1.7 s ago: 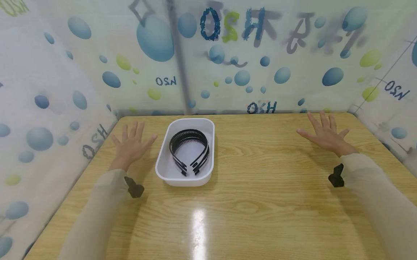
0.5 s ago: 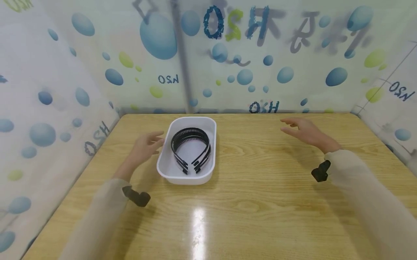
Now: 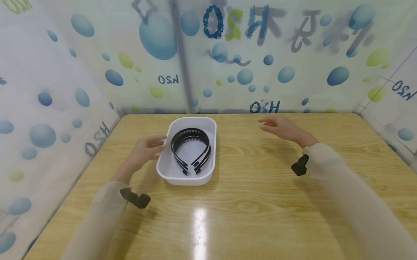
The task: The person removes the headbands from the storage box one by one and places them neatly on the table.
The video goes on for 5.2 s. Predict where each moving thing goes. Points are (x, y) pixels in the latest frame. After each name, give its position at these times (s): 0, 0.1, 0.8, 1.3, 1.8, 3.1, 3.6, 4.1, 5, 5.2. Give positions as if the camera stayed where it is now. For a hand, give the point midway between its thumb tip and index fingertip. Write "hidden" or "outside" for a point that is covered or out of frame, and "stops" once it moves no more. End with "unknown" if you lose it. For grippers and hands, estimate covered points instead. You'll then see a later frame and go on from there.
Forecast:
thin black headband: (190, 147) (190, 147) (190, 147) (190, 147) (190, 147) (190, 147) (190, 146) (190, 142) (212, 126) (221, 126)
right hand: (256, 124) (251, 124) (219, 121) (203, 120) (192, 124) (193, 130) (192, 129) (192, 124) (214, 106) (222, 106)

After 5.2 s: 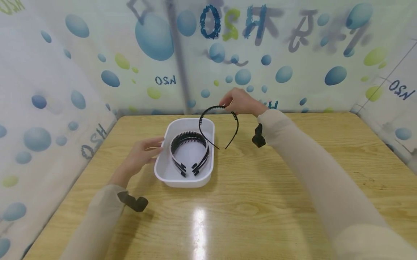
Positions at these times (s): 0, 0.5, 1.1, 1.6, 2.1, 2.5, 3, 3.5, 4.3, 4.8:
thin black headband: (219, 127) (233, 128) (243, 135) (243, 139) stops
right hand: (220, 107) (234, 109) (243, 118) (244, 122) (244, 126) (244, 127) (244, 127) (243, 123) (224, 121) (209, 122)

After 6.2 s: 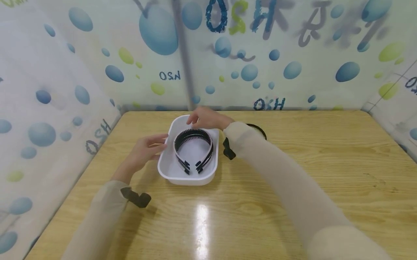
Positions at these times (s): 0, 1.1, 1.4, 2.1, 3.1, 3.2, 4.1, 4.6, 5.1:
pink toothed headband: (194, 148) (194, 148) (194, 148) (193, 148) (194, 143) (194, 141) (197, 135) (214, 133) (234, 133)
right hand: (186, 125) (185, 129) (187, 129) (188, 128) (188, 120) (188, 119) (190, 112) (206, 111) (226, 110)

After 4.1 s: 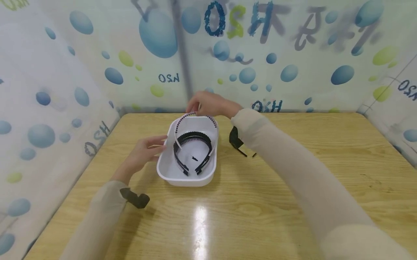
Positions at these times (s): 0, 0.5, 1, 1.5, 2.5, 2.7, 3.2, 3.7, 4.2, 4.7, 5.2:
pink toothed headband: (196, 136) (213, 135) (232, 134) (243, 134) (265, 135) (269, 136) (277, 137) (282, 140) stops
right hand: (189, 114) (205, 113) (224, 112) (237, 111) (261, 115) (265, 116) (273, 118) (277, 122) (278, 123) (276, 126) (276, 127)

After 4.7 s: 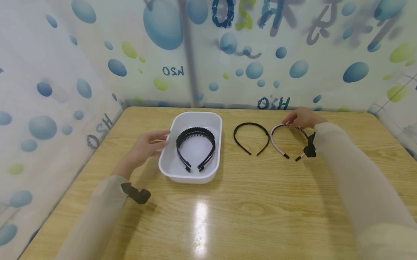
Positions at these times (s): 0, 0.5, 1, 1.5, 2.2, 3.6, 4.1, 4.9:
right hand: (283, 124) (283, 125) (283, 123) (271, 117) (244, 118) (199, 119) (194, 121) (189, 125)

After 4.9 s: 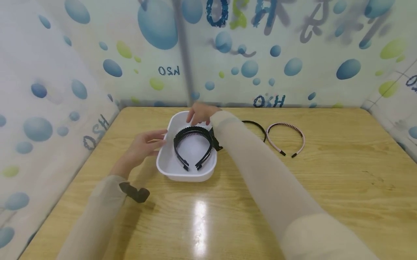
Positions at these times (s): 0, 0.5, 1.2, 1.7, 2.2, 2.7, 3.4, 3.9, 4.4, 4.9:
black wavy headband: (193, 147) (193, 147) (193, 147) (193, 146) (193, 143) (194, 141) (194, 135) (197, 129) (209, 124) (231, 125)
right hand: (186, 124) (189, 126) (192, 127) (191, 126) (191, 122) (190, 119) (189, 111) (191, 104) (202, 101) (224, 102)

